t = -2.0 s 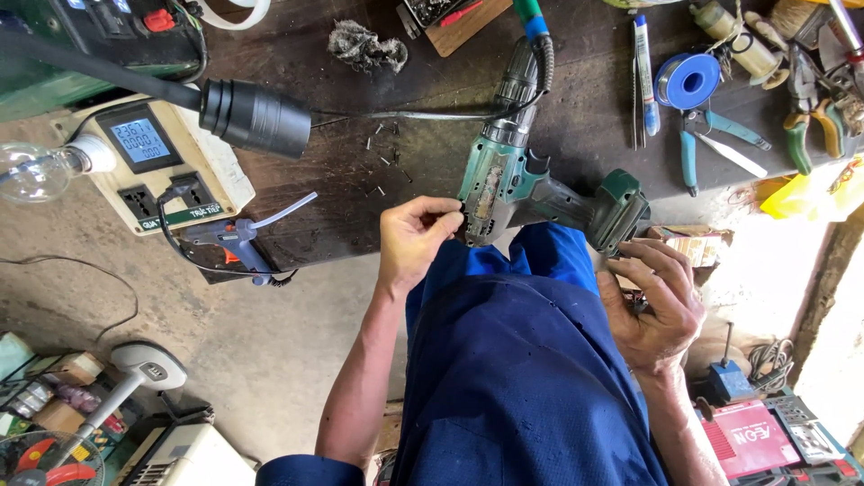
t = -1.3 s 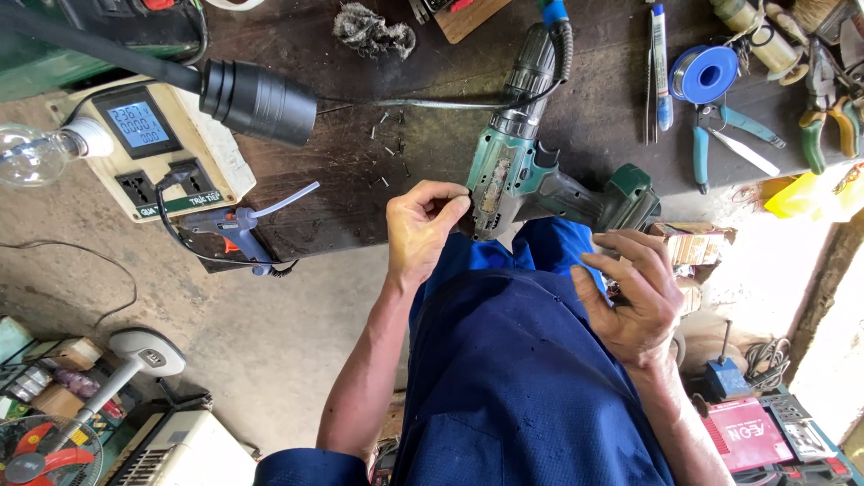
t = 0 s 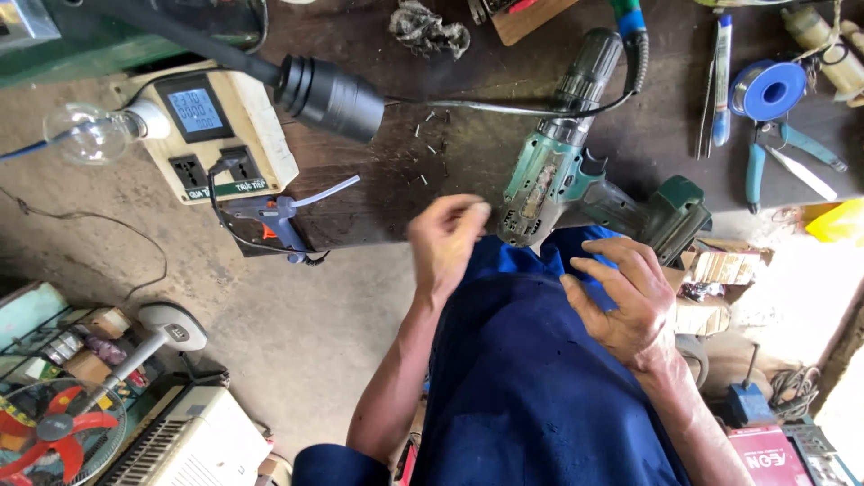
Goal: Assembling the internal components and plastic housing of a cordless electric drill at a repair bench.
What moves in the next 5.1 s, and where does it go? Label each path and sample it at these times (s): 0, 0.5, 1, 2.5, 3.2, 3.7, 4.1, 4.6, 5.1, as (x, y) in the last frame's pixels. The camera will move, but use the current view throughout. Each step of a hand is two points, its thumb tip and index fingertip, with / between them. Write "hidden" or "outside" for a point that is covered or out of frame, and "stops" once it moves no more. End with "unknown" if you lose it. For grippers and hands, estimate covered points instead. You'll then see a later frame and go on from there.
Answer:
small metal screw: hidden hidden hidden hidden hidden hidden (489, 182) (526, 148) hidden
left hand: (479, 206)/(477, 199) (443, 170)/(445, 165) (565, 194)/(560, 196) (416, 187)/(416, 180) (443, 158)/(447, 150) (457, 169)/(462, 159) (480, 182)/(489, 166) (519, 152)/(526, 142) (524, 154)/(529, 146)

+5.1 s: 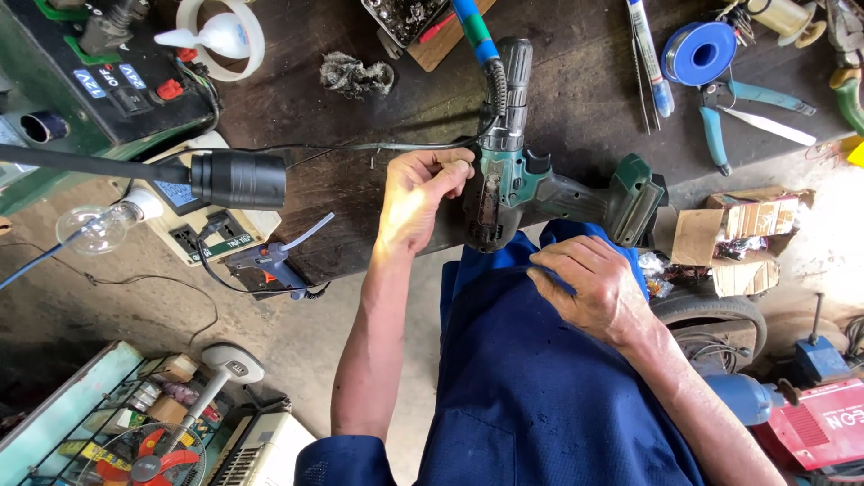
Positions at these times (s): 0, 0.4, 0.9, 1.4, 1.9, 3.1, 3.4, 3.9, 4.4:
left hand: (469, 166)/(474, 157) (471, 159)/(477, 150) (469, 158)/(472, 153) (468, 157)/(466, 152) (396, 152)/(391, 146) (513, 152)/(518, 163) (512, 157)/(518, 162) (440, 179)/(440, 161) (363, 180)/(364, 172)
right hand: (529, 268)/(533, 262) (528, 266)/(533, 259) (526, 266)/(532, 259) (525, 268)/(530, 260) (522, 273)/(527, 266) (550, 274)/(557, 265) (551, 273)/(556, 265) (550, 276)/(555, 267) (524, 283)/(526, 275)

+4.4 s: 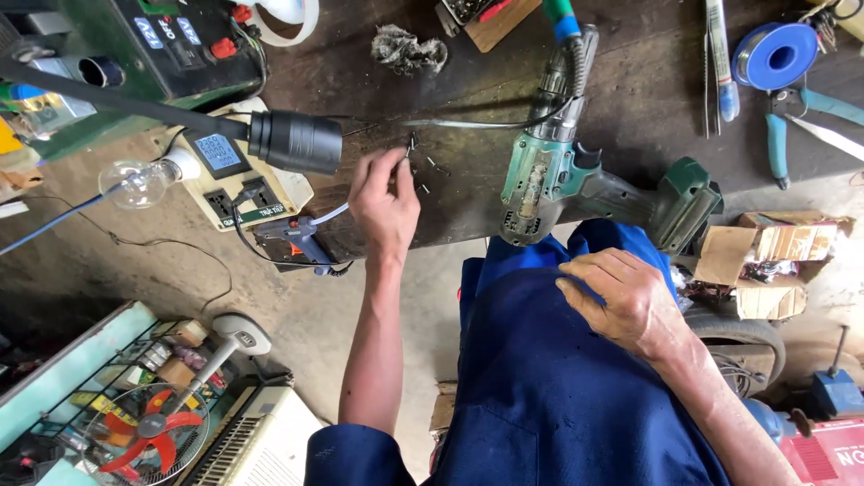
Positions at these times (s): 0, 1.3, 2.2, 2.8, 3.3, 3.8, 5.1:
left hand: (402, 159)/(405, 151) (514, 249)/(507, 242) (425, 219)/(419, 212) (470, 216)/(472, 221) (604, 228)/(602, 234) (599, 224)/(599, 226) (455, 201)/(454, 194)
right hand: (559, 280)/(562, 272) (550, 282)/(555, 273) (549, 282)/(556, 270) (553, 280)/(559, 273) (589, 283)/(593, 276) (614, 277)/(619, 264) (622, 279)/(626, 265)

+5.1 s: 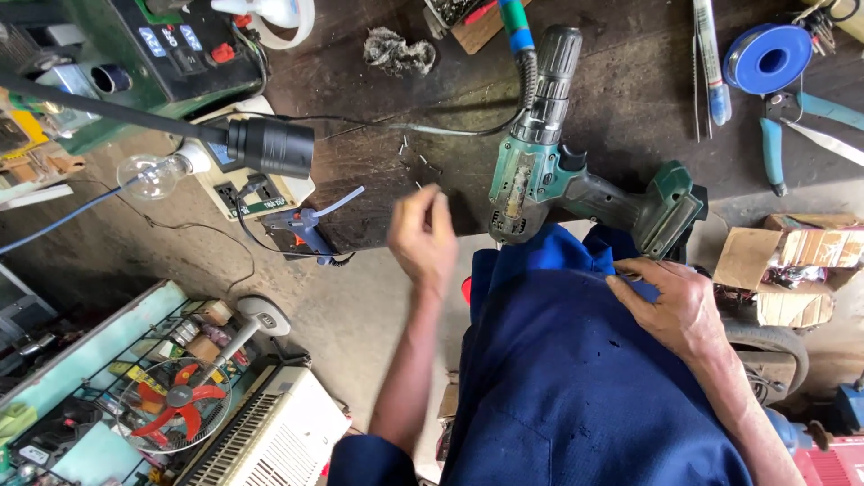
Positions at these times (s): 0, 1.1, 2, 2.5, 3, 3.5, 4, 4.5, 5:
teal and black cordless drill: (552, 182) (552, 182) (552, 182) (552, 182) (544, 182) (544, 183) (564, 169) (564, 164) (564, 175)
crumpled dirty grey rag: (398, 53) (398, 53) (398, 53) (398, 53) (398, 53) (398, 53) (398, 53) (406, 47) (333, 195)
left hand: (445, 197)/(444, 190) (624, 202)/(612, 205) (620, 198)/(604, 197) (607, 202)/(598, 190) (530, 220)/(480, 174) (524, 227)/(475, 182) (427, 185)/(410, 179) (421, 74)/(389, 43) (329, 200)/(319, 200)
right hand: (611, 280)/(617, 266) (611, 279)/(621, 267) (636, 276)/(648, 265) (641, 263)/(732, 196) (621, 251)/(697, 177) (621, 263)/(698, 182) (618, 254)/(694, 179) (624, 265)/(693, 186) (623, 262)/(694, 180)

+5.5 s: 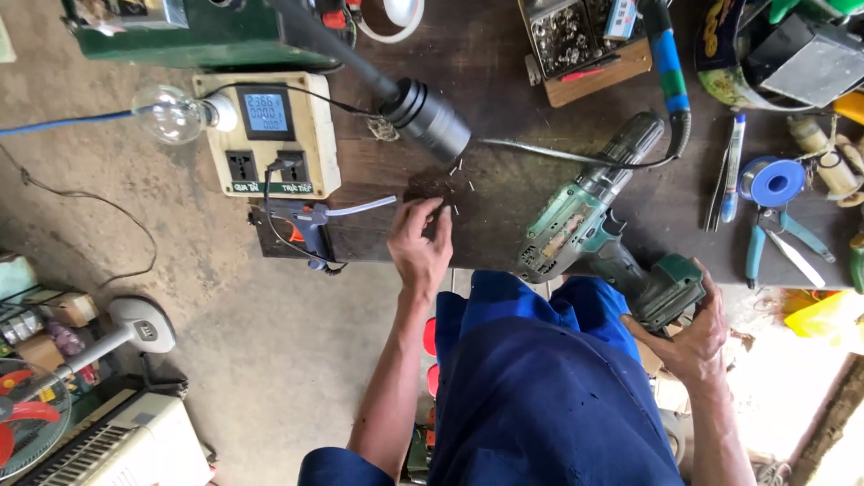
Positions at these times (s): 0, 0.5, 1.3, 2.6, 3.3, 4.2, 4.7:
teal and black cordless drill: (591, 232) (589, 237) (583, 236) (578, 238) (584, 234) (577, 237) (571, 240)
left hand: (443, 208)/(441, 203) (448, 188)/(450, 187) (458, 201)/(462, 200) (691, 300)/(707, 282) (648, 332)/(658, 314) (598, 300)/(569, 262) (580, 307)/(556, 280)
right hand: (627, 326)/(700, 266) (621, 323)/(704, 260) (639, 331)/(708, 259) (649, 338)/(700, 258) (661, 350)/(697, 258) (631, 318)/(630, 289) (605, 317)/(614, 300)

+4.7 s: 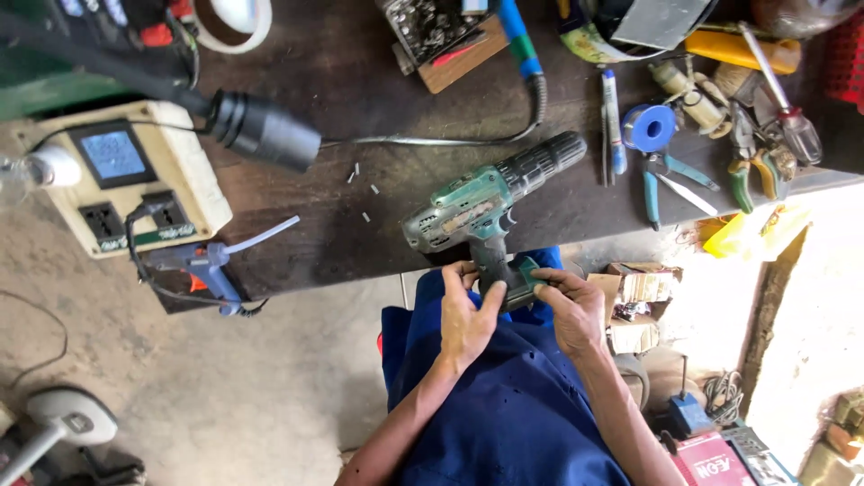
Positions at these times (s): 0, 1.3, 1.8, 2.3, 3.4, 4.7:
teal and black cordless drill: (483, 220) (486, 316) (489, 275) (467, 248) (482, 213) (482, 213)
left hand: (503, 284)/(475, 263) (503, 327)/(503, 279) (504, 318)/(503, 264) (447, 240)/(440, 233) unknown

